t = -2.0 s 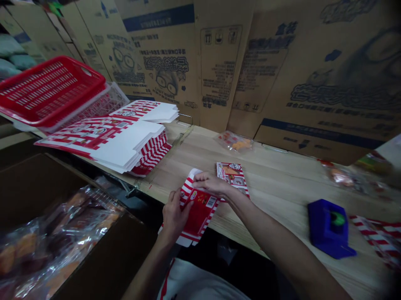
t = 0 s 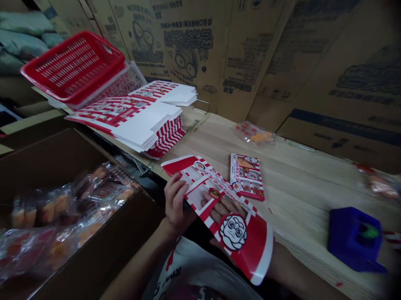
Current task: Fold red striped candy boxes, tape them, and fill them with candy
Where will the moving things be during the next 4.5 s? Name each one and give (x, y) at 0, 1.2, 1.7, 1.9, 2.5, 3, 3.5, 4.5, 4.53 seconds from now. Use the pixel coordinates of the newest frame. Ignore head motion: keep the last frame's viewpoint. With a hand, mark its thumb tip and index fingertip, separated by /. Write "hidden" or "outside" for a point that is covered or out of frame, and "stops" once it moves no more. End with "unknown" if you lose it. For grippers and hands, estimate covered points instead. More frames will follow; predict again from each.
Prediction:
red striped candy box: (219, 215) (221, 188) (223, 193) (225, 192) (234, 211) (233, 232) (239, 238) (244, 248) (244, 248)
left hand: (201, 203)/(189, 188) (214, 187)/(212, 191) (213, 188)/(213, 190) (213, 186)/(214, 187) (222, 185)/(223, 182) (227, 195)/(227, 189) (237, 207)/(235, 191) unknown
right hand: (212, 234)/(198, 209) (247, 195)/(234, 176) (245, 192)/(237, 182) (245, 187)/(237, 182) (247, 196)/(242, 194) (257, 203)/(253, 204) (267, 215)/(263, 207) (270, 222)/(265, 223) (268, 222)/(265, 223)

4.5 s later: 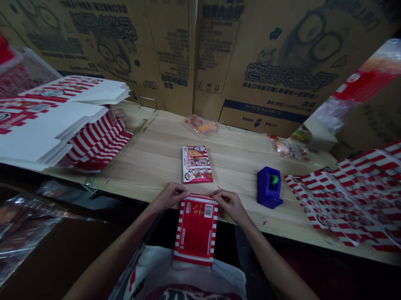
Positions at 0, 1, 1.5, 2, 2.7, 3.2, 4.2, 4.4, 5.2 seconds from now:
red striped candy box: (197, 228) (196, 230) (199, 223) (189, 214) (178, 231) (178, 223) (176, 188) (176, 184) (160, 198)
clear candy packet: (201, 126) (201, 126) (201, 126) (201, 126) (201, 126) (201, 126) (201, 123) (202, 124) (206, 148)
right hand: (212, 198)/(211, 200) (213, 207)/(211, 205) (279, 194)/(279, 197) (274, 205)/(272, 208) (202, 203)/(212, 206) (203, 201)/(195, 202) (206, 129)/(206, 131) (210, 126)/(210, 128) unknown

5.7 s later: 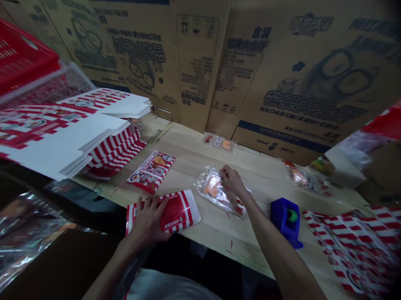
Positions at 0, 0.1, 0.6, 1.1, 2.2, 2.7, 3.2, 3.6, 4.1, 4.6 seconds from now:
red striped candy box: (164, 213) (165, 212) (175, 211) (175, 212) (202, 255) (200, 269) (196, 272) stops
clear candy packet: (219, 192) (220, 194) (221, 208) (220, 208) hidden hidden hidden hidden hidden hidden
left hand: (165, 230)/(166, 199) (167, 228)/(167, 197) (178, 228)/(180, 195) (180, 233)/(183, 199) (194, 228)/(194, 209) (195, 226)/(191, 217) (190, 228)/(192, 232) (189, 225)/(188, 227) (189, 232)/(191, 233) (189, 229)/(192, 229)
right hand: (220, 173)/(217, 174) (221, 175)/(217, 173) (203, 200)/(197, 197) (239, 194)/(234, 197) (222, 229)/(221, 217) (220, 232)/(223, 221) (217, 234)/(212, 235) (212, 230)/(214, 231) (215, 240)/(214, 237) (265, 230)/(265, 226)

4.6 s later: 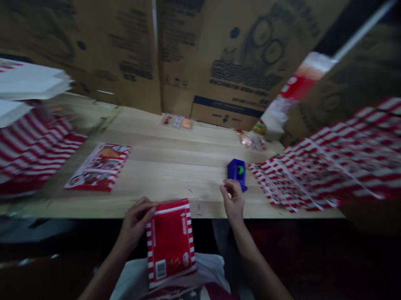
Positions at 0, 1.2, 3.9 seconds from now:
red striped candy box: (170, 240) (177, 243) (101, 162)
red striped candy box: (99, 166) (99, 166) (108, 183)
left hand: (158, 208)/(161, 208) (172, 208)/(168, 211) (90, 172)/(89, 172)
right hand: (223, 187)/(224, 184) (239, 194)/(236, 200) (121, 148)/(125, 142)

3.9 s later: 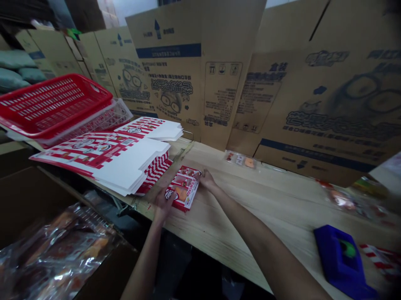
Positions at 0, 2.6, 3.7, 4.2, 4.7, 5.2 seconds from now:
red striped candy box: (183, 185) (309, 213) stops
red striped candy box: (181, 204) (273, 210) stops
large red striped carton: (113, 146) (113, 146) (113, 157) (232, 220) (251, 252) outside
left hand: (174, 191)/(172, 190) (221, 224)/(217, 213) (218, 224)/(214, 218) (130, 229)/(157, 220) (166, 220)/(161, 203) (223, 213)/(206, 215)
right hand: (195, 176)/(198, 172) (172, 164)/(162, 153) (164, 153)/(173, 162) (323, 181)/(310, 185) unknown

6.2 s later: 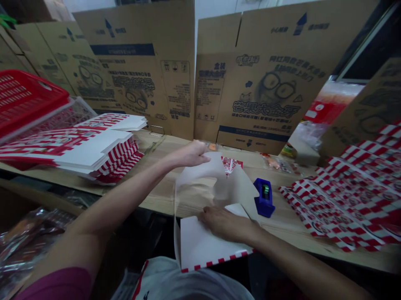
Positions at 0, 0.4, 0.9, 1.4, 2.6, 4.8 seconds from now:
large red striped carton: (213, 212) (206, 204) (208, 200) (208, 209) (212, 216) (207, 141)
left hand: (211, 158)/(202, 164) (149, 171)/(160, 163) (186, 197)/(176, 174) (189, 199)/(186, 175) (194, 199)/(190, 177) (255, 168)/(251, 146)
right hand: (210, 220)/(204, 226) (204, 204)/(201, 208) (198, 206)/(198, 205) (230, 190)/(238, 168) (214, 208)/(204, 178) unknown

